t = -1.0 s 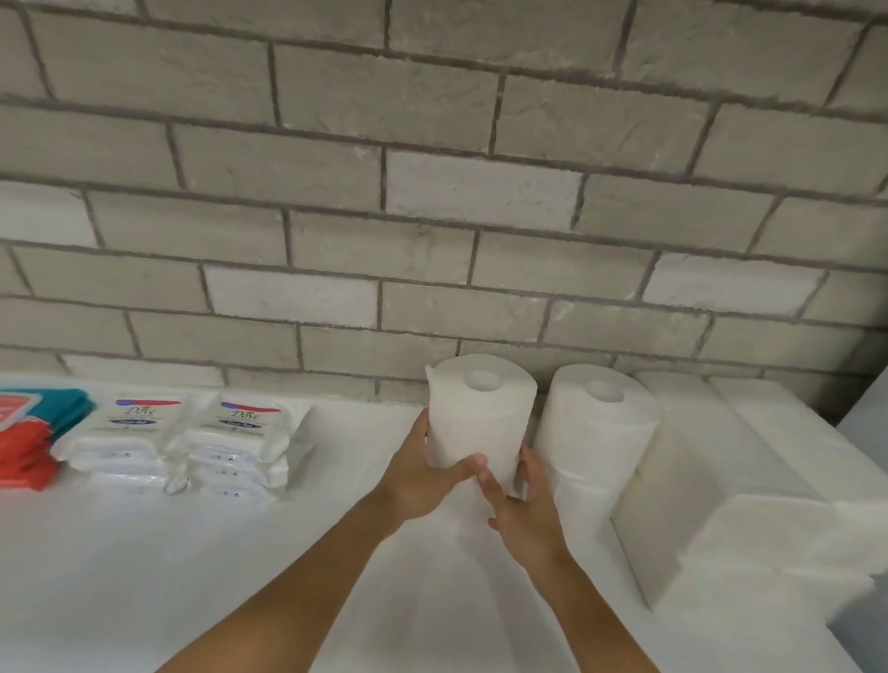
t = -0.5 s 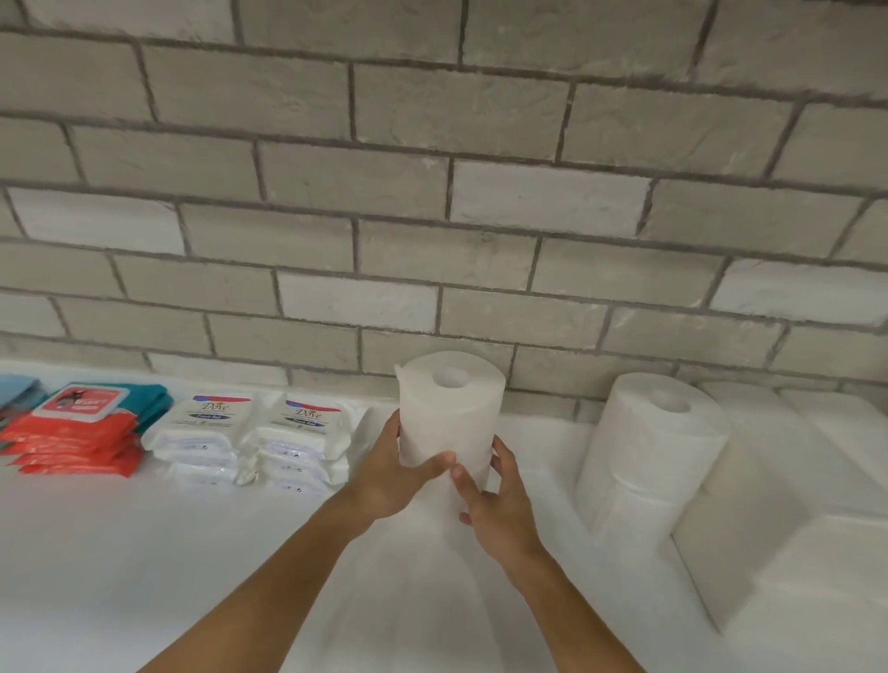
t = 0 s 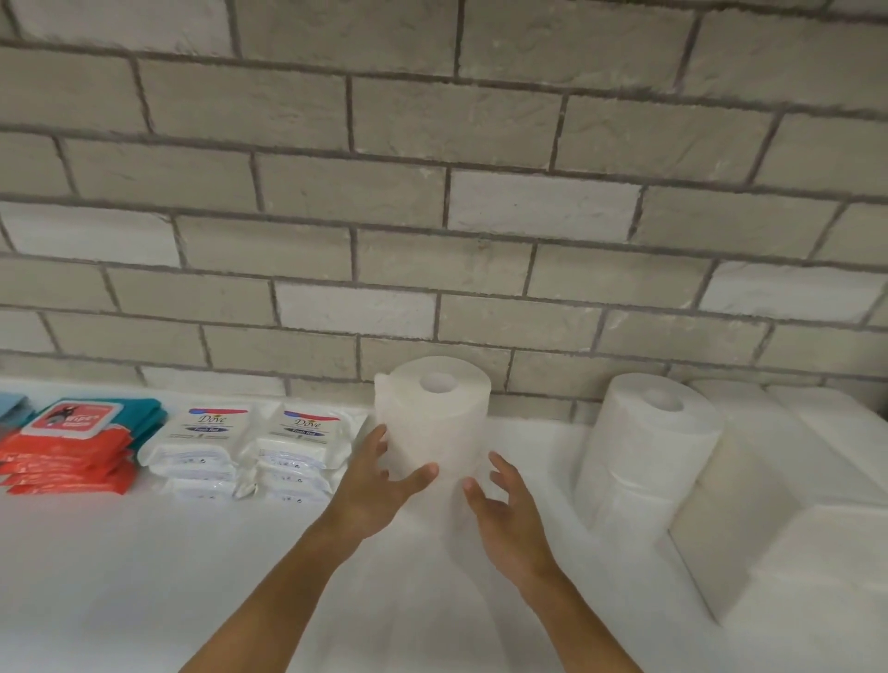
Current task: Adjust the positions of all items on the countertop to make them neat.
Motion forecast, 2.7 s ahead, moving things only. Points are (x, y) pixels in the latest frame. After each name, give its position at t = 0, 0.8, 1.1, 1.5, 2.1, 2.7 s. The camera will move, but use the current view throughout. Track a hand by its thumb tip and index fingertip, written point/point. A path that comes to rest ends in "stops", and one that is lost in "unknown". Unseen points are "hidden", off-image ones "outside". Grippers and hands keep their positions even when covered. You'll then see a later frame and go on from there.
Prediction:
stack of two white toilet paper rolls: (644, 461) (650, 456) (646, 453) (590, 450) (540, 449) (540, 445)
left hand: (441, 463)/(403, 419) (621, 471)/(595, 442) (620, 466)/(593, 438) (563, 462)/(546, 432) (440, 451)/(444, 462) (432, 434)/(411, 414)
right hand: (467, 474)/(486, 448) (645, 469)/(689, 451) (627, 468)/(683, 447) (584, 470)/(633, 445) (556, 460)/(591, 437) (519, 470)/(579, 433)

